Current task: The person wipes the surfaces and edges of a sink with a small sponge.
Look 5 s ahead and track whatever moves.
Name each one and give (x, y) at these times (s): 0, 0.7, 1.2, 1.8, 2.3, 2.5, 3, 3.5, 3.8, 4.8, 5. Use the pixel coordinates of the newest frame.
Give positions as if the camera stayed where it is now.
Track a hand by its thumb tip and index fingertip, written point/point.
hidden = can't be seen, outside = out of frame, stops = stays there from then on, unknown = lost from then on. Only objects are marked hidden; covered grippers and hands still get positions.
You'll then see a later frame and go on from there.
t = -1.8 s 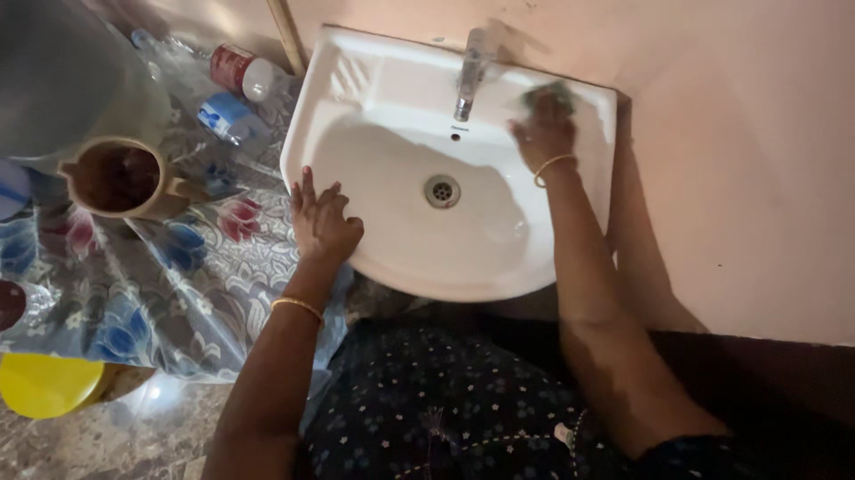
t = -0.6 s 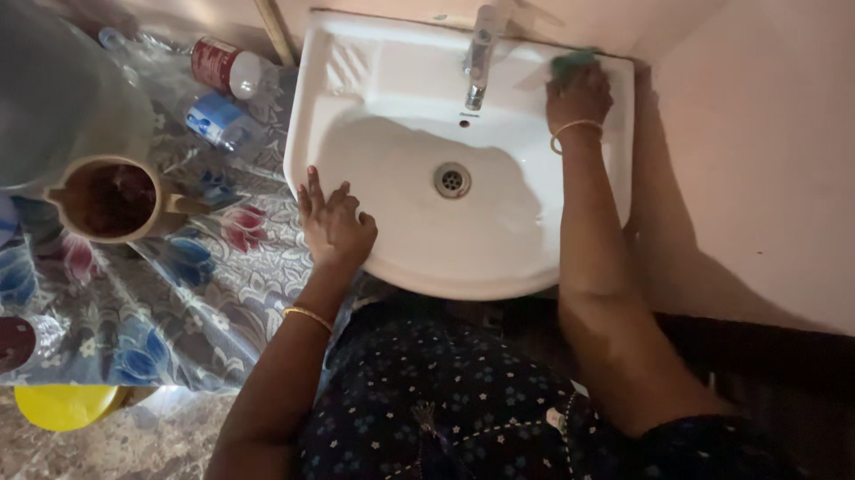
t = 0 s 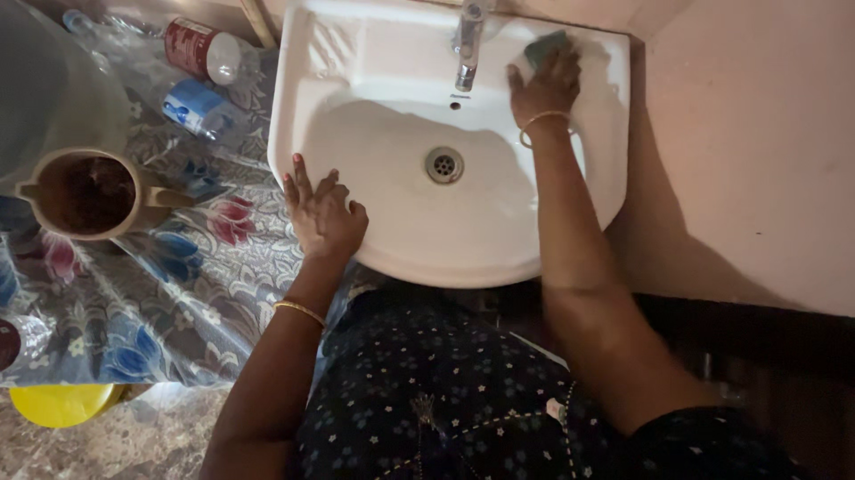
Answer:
small green scrub sponge: (549, 52) (603, 47) (611, 165) (525, 67) (531, 64) (590, 65) (531, 66) (540, 58) (569, 59) (590, 64) (568, 59)
right hand: (509, 68)/(558, 37) (554, 68)/(604, 38) (560, 191)/(611, 162) (471, 105)/(518, 61) (484, 97)/(529, 54) (536, 87)/(590, 50) (491, 108)/(518, 68) (505, 95)/(535, 54) (513, 69)/(567, 49) (535, 80)/(596, 50) (526, 92)/(572, 53)

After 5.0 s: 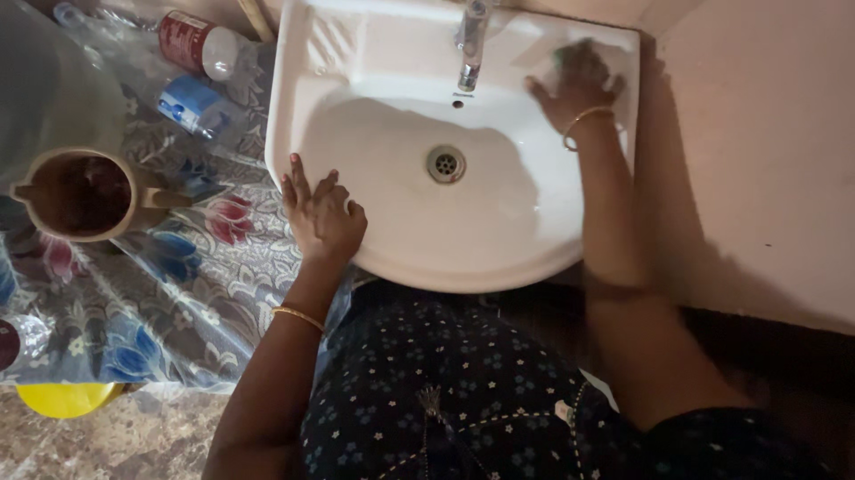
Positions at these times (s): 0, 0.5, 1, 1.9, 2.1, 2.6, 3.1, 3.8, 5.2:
small green scrub sponge: (576, 59) (486, 49) (542, 59) (475, 78) (484, 75) (460, 64) (431, 46) (434, 35) (358, 19)
left hand: (350, 204)/(344, 198) (348, 204)/(343, 197) (348, 203)/(343, 196) (443, 159)/(445, 110) (488, 139)/(481, 89) (475, 128)/(476, 72) (473, 105)/(450, 38) (466, 81)/(451, 35) (416, 55)/(360, 12)
right hand: (532, 92)/(579, 53) (435, 87)/(484, 32) (479, 75)/(532, 50) (548, 147)/(600, 91) (531, 154)/(577, 98) (497, 122)/(527, 63) (504, 113)/(522, 63) (507, 116)/(527, 63) (508, 118)/(528, 69)

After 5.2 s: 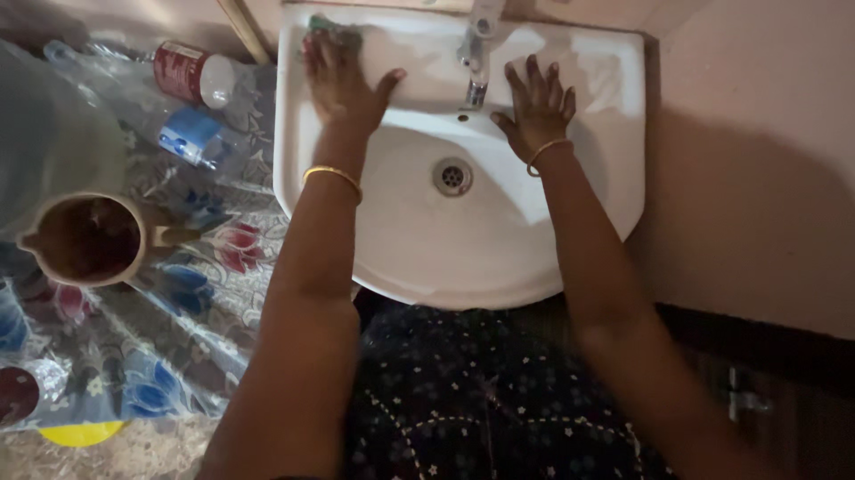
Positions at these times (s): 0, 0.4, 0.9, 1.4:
small green scrub sponge: (334, 37) (327, 45) (322, 30) (408, 45)
left hand: (397, 68)/(336, 29) (395, 78)/(331, 33) (390, 66)/(329, 21) (463, 94)/(422, 34)

